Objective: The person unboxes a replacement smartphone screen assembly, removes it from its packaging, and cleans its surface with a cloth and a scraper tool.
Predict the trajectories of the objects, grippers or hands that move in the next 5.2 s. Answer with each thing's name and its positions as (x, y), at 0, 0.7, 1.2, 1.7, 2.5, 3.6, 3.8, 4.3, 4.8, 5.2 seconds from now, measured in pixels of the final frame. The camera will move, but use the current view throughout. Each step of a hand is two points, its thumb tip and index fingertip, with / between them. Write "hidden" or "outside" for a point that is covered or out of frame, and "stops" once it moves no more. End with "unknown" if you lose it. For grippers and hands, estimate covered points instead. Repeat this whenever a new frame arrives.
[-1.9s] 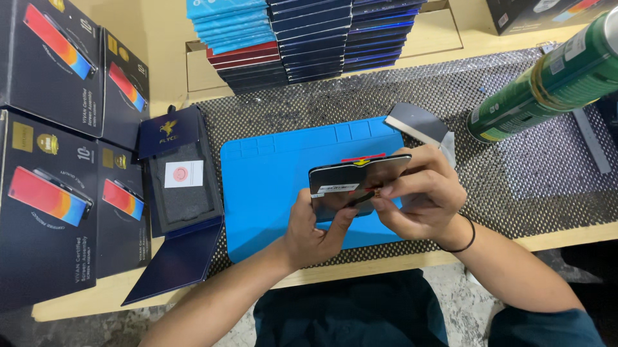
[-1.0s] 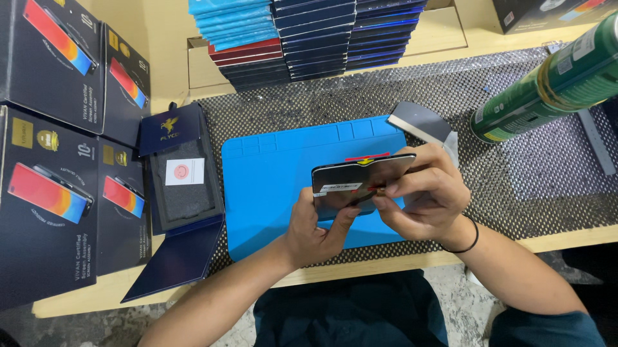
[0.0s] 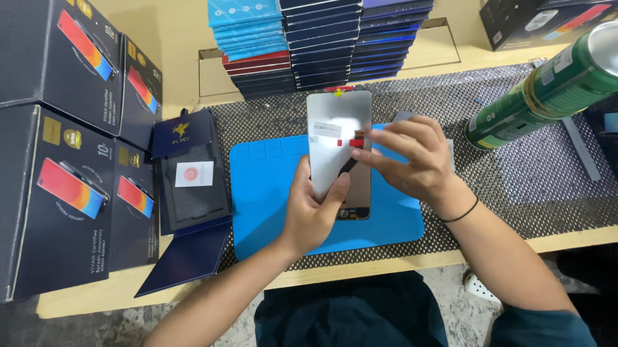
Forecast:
black smartphone screen assembly: (340, 152) (351, 170) (339, 202) (345, 210) (344, 204) (341, 129) (362, 150) (351, 194) stops
gray scraper with white edge: (406, 117) (406, 117) (406, 117) (406, 117) (406, 117) (406, 117) (406, 117) (406, 117) (406, 117) (420, 132)
left hand: (347, 178)/(341, 165) (333, 242)/(319, 187) (347, 229)/(338, 214) (351, 246)/(345, 219) (362, 226)/(362, 213) (302, 153)/(286, 126) (342, 190)/(330, 144) (347, 201)/(331, 202) (329, 196)/(315, 200) (346, 191)/(331, 161)
right hand: (371, 144)/(355, 156) (368, 155)/(359, 154) (338, 188)/(331, 180) (345, 189)/(330, 181) (344, 184)/(333, 177) (389, 108)/(388, 101) (392, 105)/(393, 99) (349, 147)/(352, 137) (349, 154)/(347, 141) (404, 145)/(416, 119)

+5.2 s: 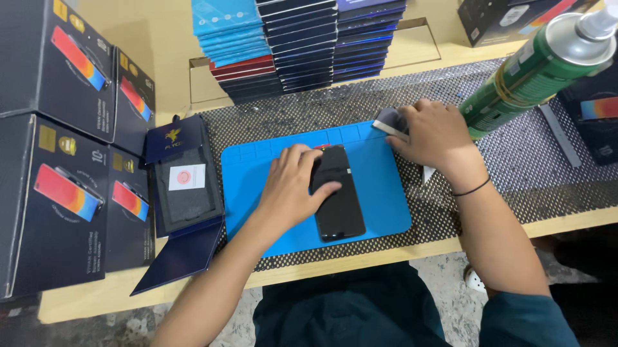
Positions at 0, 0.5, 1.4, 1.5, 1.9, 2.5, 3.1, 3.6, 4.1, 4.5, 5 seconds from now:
clear protective film with red tab: hidden hidden hidden hidden (334, 192) (330, 212) (358, 247) (367, 258) (363, 256) (365, 258) (347, 243)
left hand: (334, 186)/(318, 158) (335, 189)/(323, 152) (333, 174)/(326, 151) (332, 167)/(326, 151) (327, 155)/(322, 154) (325, 210)/(327, 211) (397, 289)/(397, 271) (428, 287)/(428, 281) (415, 295)/(417, 284) (420, 303)/(420, 290) (345, 261)/(352, 256)
right hand: (389, 140)/(400, 115) (393, 142)/(403, 112) (389, 141)/(391, 108) (389, 140)/(390, 108) (356, 235)/(352, 211) (337, 263)/(338, 241) (343, 265)/(341, 241) (342, 267)/(343, 242) (344, 266)/(345, 240) stops

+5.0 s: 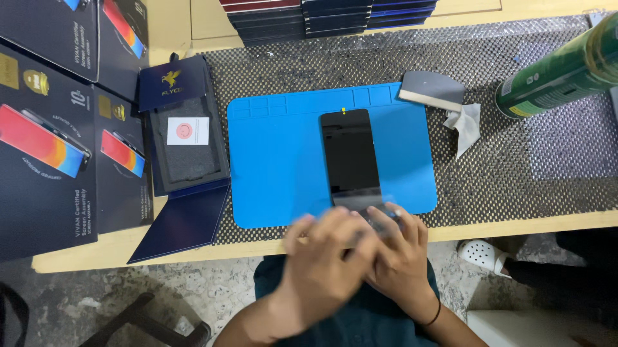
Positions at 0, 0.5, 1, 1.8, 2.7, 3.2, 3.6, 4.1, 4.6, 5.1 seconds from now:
clear protective film with red tab: (367, 220) (330, 194) (364, 229) (414, 249) (343, 205) (379, 233) (417, 244) (397, 226) (392, 186) (383, 181)
left hand: (363, 240)/(372, 235) (284, 200)/(289, 202) (351, 261)/(346, 256) (447, 295)/(454, 271) (315, 210)/(313, 212) (382, 262)/(382, 253) (473, 288)/(459, 287) (406, 245)/(396, 224) (382, 184)/(379, 177) (374, 171)/(373, 167)
right hand: (360, 237)/(355, 215) (344, 234)/(352, 213) (343, 237)/(353, 212) (350, 242)/(359, 218) (351, 230)/(355, 214) (356, 233)/(354, 213) (355, 240)/(364, 212) (425, 218)/(436, 211) (351, 230)/(357, 213) (352, 231)/(355, 212)

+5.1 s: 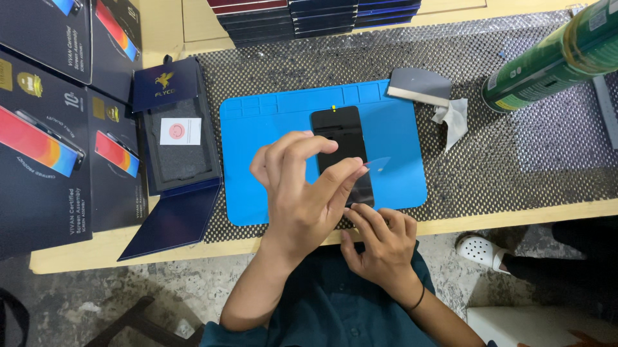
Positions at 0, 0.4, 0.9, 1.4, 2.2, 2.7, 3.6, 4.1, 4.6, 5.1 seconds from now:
gray scraper with white edge: (420, 87) (420, 87) (420, 87) (420, 87) (415, 82) (362, 231) (338, 210) (331, 184) (325, 170) (323, 162)
clear protective film with red tab: (368, 176) (369, 177) (383, 181) (375, 178) (363, 181) (358, 174) (345, 148) (343, 144) (344, 135) (344, 130)
crumpled white cloth: (453, 120) (453, 120) (453, 120) (453, 120) (446, 136) (469, 114) stops
left hand: (359, 167)/(358, 163) (361, 168)/(358, 164) (376, 171)/(377, 168) (364, 165)/(367, 165) (358, 167)/(354, 168) (361, 153)/(354, 158) (340, 103)/(334, 106) (337, 103)/(332, 105) (336, 104)/(331, 108) (337, 107)/(330, 109)
right hand: (344, 228)/(347, 210) (344, 227)/(343, 211) (347, 225)/(349, 226) (352, 230)/(342, 216) (416, 96)/(427, 61) (391, 229)/(373, 221) (359, 215)/(352, 206) (354, 183)/(344, 179) (346, 178)/(338, 169) (345, 173)/(334, 160)

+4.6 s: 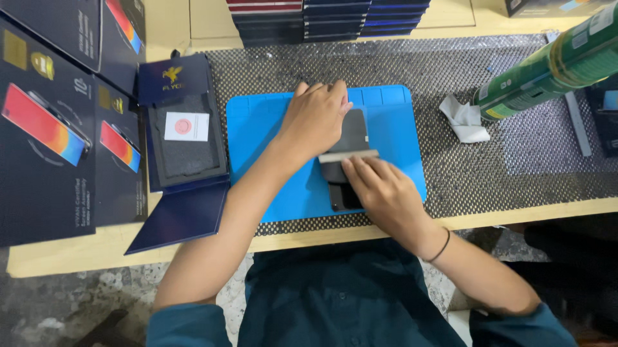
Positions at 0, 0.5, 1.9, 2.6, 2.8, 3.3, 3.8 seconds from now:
gray scraper with white edge: (346, 164) (342, 156) (340, 152) (342, 147) (342, 145) (342, 128) (335, 119)
clear protective film with red tab: (352, 135) (352, 130) (352, 126) (354, 123) (353, 122) (349, 114) hidden
left hand: (346, 105)/(340, 109) (347, 107)/(340, 110) (347, 107)/(340, 110) (347, 109)/(340, 111) (347, 108)/(340, 111) (341, 86)/(336, 90) (321, 65)/(324, 73)
right hand: (356, 176)/(348, 167) (354, 171)/(343, 158) (343, 163)/(334, 149) (349, 158)/(340, 143) (350, 157)/(340, 142) (349, 138)/(340, 127) (355, 116)/(344, 111)

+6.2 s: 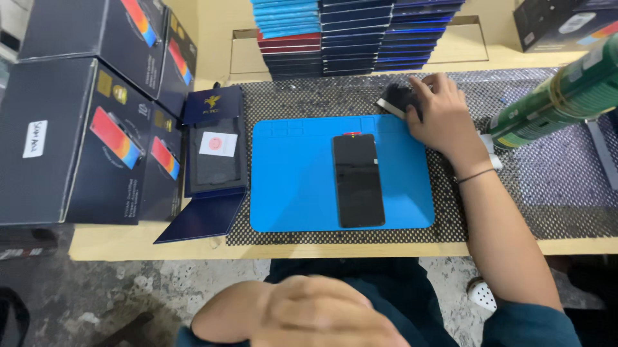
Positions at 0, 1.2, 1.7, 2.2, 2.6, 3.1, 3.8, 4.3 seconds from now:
black smartphone screen assembly: (358, 180) (356, 180) (359, 180) (361, 180) (361, 180) (362, 175) (354, 156) (331, 166)
navy flip-lid screen box: (215, 160) (282, 188) (296, 191) (295, 191) (295, 191) (294, 183) (307, 197) (305, 208)
white card with red seal: (218, 145) (287, 162) (297, 168) (297, 169) (297, 169) (296, 172) (305, 194) (301, 191)
left hand: outside (264, 260)/(269, 264) (280, 265)/(277, 247) (215, 279)/(276, 222) (275, 183)/(274, 160) (281, 118)/(279, 105) (288, 138)/(294, 131) (296, 207)/(288, 177)
right hand: (407, 105)/(407, 74) (362, 170)/(369, 130) (364, 170)/(366, 119) (351, 174)/(371, 129) (351, 174)/(372, 135) (366, 166)/(376, 128) (379, 124)/(386, 100) (354, 136)/(360, 117)

